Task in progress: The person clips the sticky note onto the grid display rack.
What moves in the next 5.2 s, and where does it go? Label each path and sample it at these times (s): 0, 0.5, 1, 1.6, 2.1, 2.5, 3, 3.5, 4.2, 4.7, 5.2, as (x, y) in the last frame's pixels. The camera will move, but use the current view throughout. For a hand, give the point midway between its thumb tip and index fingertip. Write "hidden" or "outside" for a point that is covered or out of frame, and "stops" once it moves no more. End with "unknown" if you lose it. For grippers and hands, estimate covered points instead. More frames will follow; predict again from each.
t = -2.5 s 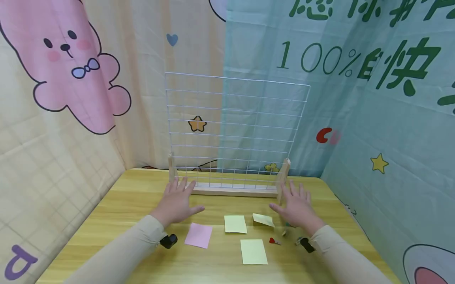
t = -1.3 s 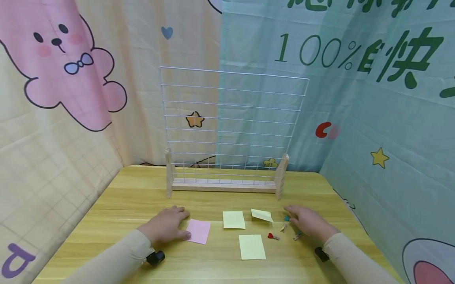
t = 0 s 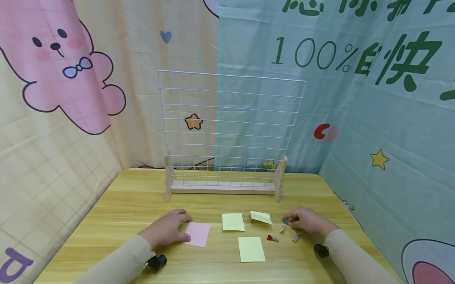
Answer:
pink sticky note: (197, 234) (197, 234) (196, 234) (196, 234) (196, 233) (193, 232) (194, 210) (190, 194) (188, 179) (186, 174) (188, 170)
teal heart clip: (287, 222) (287, 221) (288, 221) (289, 221) (289, 220) (288, 216) (272, 201) (248, 187) (224, 167) (219, 160) (212, 158)
left hand: (190, 232) (190, 233) (189, 229) (191, 224) (191, 225) (190, 219) (188, 202) (184, 188) (180, 173) (177, 168) (178, 164)
right hand: (286, 224) (287, 225) (287, 224) (288, 225) (288, 225) (288, 219) (270, 204) (246, 191) (220, 169) (214, 163) (209, 159)

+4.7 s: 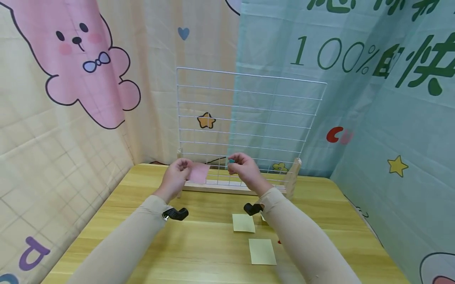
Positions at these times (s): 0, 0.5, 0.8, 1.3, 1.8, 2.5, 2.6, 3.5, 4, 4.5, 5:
pink sticky note: (198, 173) (200, 168) (199, 164) (198, 158) (200, 151) stops
teal heart clip: (232, 161) (225, 158) (219, 153) (212, 146) (206, 139) stops
left hand: (189, 166) (191, 163) (190, 159) (188, 152) (190, 146) (191, 147) (191, 148) (191, 147) (191, 147) (190, 147) (189, 156)
right hand: (227, 164) (221, 159) (216, 153) (210, 144) (203, 137) (202, 137) (202, 137) (202, 138) (202, 137) (202, 136) (218, 144)

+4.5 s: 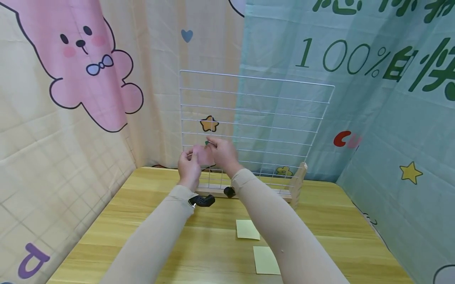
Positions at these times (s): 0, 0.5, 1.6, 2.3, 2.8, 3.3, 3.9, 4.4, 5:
left hand: (192, 150) (192, 160) (221, 194) (238, 216) (240, 221) (241, 223) (242, 229) stops
right hand: (204, 140) (221, 148) (293, 206) (296, 225) (304, 233) (316, 244) (316, 250) stops

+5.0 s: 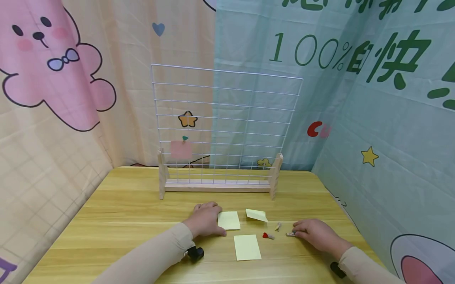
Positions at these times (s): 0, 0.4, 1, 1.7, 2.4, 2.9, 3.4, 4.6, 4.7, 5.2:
yellow sticky note: (229, 221) (229, 217) (231, 215) (230, 218) (229, 219) (228, 211) (228, 204) (214, 164) (211, 162) (210, 153)
teal heart clip: (291, 234) (293, 229) (294, 227) (296, 226) (296, 221) (295, 217) (289, 208) (237, 161) (234, 158) (219, 143)
left hand: (223, 224) (225, 221) (225, 219) (224, 219) (223, 217) (222, 210) (221, 203) (205, 163) (203, 159) (202, 152)
right hand: (292, 236) (294, 231) (296, 230) (298, 228) (298, 224) (295, 219) (287, 208) (239, 161) (236, 157) (220, 143)

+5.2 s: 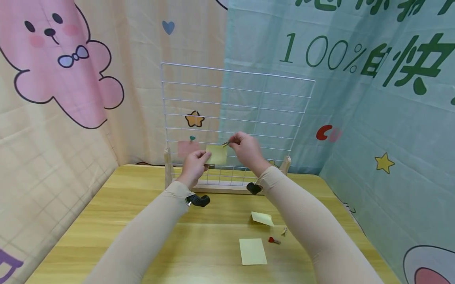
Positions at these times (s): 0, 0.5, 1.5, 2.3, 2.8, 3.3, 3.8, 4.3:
teal heart clip: (226, 144) (220, 142) (218, 141) stops
right hand: (227, 144) (220, 141) (218, 140) (217, 139) (216, 138) (217, 138) (216, 137) (222, 146)

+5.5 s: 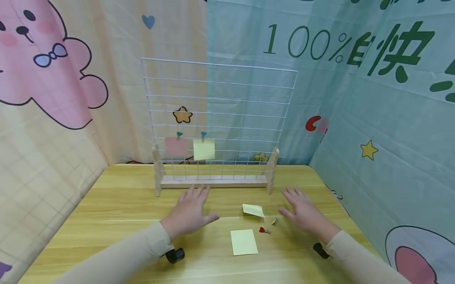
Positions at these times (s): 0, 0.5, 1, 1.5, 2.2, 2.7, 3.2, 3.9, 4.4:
yellow sticky note: (244, 242) (244, 242) (244, 242) (244, 242) (244, 242) (244, 242) (244, 242) (244, 242) (252, 235)
small yellow wooden clip: (274, 221) (274, 221) (274, 221) (274, 221) (274, 221) (276, 223) (281, 226) (283, 227) (282, 218)
right hand: (280, 201) (282, 209) (280, 217) (277, 221) (272, 225) (275, 229) (279, 229) (281, 232) (279, 218)

